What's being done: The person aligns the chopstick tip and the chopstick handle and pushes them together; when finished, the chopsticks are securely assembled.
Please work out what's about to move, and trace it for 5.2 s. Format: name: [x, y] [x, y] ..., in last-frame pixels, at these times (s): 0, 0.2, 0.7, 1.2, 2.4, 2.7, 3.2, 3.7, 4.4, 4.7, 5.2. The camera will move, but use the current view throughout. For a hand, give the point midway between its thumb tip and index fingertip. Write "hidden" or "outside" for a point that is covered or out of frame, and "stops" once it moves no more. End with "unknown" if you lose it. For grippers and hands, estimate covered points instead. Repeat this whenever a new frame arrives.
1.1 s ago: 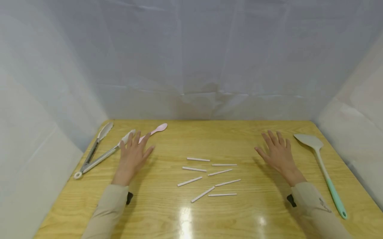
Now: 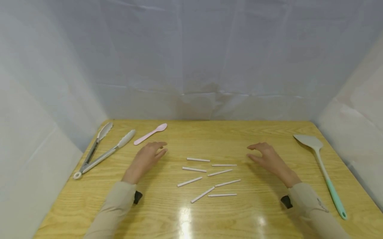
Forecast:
pale pink chopstick tip: [224, 165] [224, 165] [224, 165] [224, 165] [224, 165] [224, 165] [224, 165] [224, 165] [223, 157] stops
left hand: [163, 146] [165, 148] [173, 150] [179, 152] [188, 158] [188, 158] [188, 158] [188, 157] [186, 154] stops
right hand: [241, 151] [239, 153] [233, 158] [229, 162] [221, 164] [220, 164] [220, 164] [220, 164] [221, 158] stops

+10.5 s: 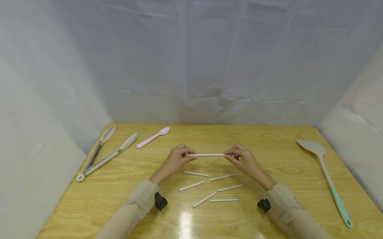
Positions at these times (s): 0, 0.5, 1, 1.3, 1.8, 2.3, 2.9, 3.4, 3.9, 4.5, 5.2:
pale pink chopstick handle: [198, 155] [197, 154] [193, 151] [192, 152] [192, 150] [191, 150] [192, 148] stops
pale pink chopstick tip: [221, 155] [220, 154] [217, 151] [215, 151] [215, 150] [213, 151] [214, 148] stops
left hand: [192, 155] [188, 153] [185, 151] [183, 151] [184, 150] [184, 150] [186, 148] [185, 147] [186, 150] [187, 161] [188, 173]
right hand: [219, 155] [220, 154] [224, 153] [223, 160] [220, 169] [220, 172] stops

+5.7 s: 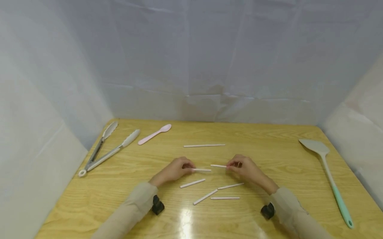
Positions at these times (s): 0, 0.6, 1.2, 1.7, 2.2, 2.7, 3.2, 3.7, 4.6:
pale pink chopstick handle: [199, 170] [200, 163] [200, 161] [201, 158] [200, 159] [199, 157] [199, 156] [199, 157] [203, 153]
pale pink chopstick tip: [223, 167] [223, 163] [223, 160] [224, 159] [224, 159] [224, 158] [223, 156] [223, 159] [226, 155]
left hand: [190, 168] [191, 164] [192, 161] [192, 158] [192, 158] [193, 156] [192, 155] [192, 155] [197, 153]
right hand: [221, 166] [221, 163] [221, 161] [221, 160] [221, 159] [222, 158] [221, 157] [221, 159] [223, 156]

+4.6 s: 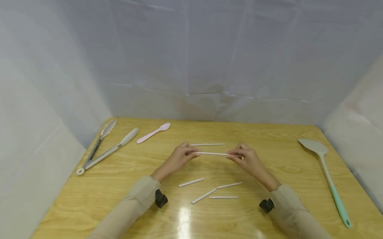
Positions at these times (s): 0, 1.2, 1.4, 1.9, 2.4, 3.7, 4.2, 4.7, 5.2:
pale pink chopstick handle: [202, 153] [201, 156] [201, 154] [200, 154] [199, 153] [194, 149] stops
pale pink chopstick tip: [224, 155] [223, 156] [223, 154] [222, 155] [221, 154] [217, 149] stops
left hand: [195, 152] [194, 156] [195, 155] [195, 153] [193, 152] [184, 149] [182, 148] stops
right hand: [222, 155] [220, 155] [220, 154] [219, 154] [218, 154] [218, 148] stops

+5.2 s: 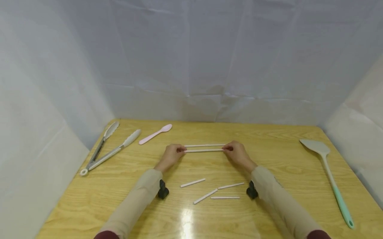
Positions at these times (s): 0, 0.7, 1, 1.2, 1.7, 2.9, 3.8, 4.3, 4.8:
left hand: [182, 150] [182, 150] [182, 149] [182, 149] [183, 149] [185, 153] [188, 174] [188, 180] [189, 181]
right hand: [217, 149] [218, 148] [219, 148] [219, 147] [219, 147] [220, 151] [224, 173] [225, 182] [225, 184]

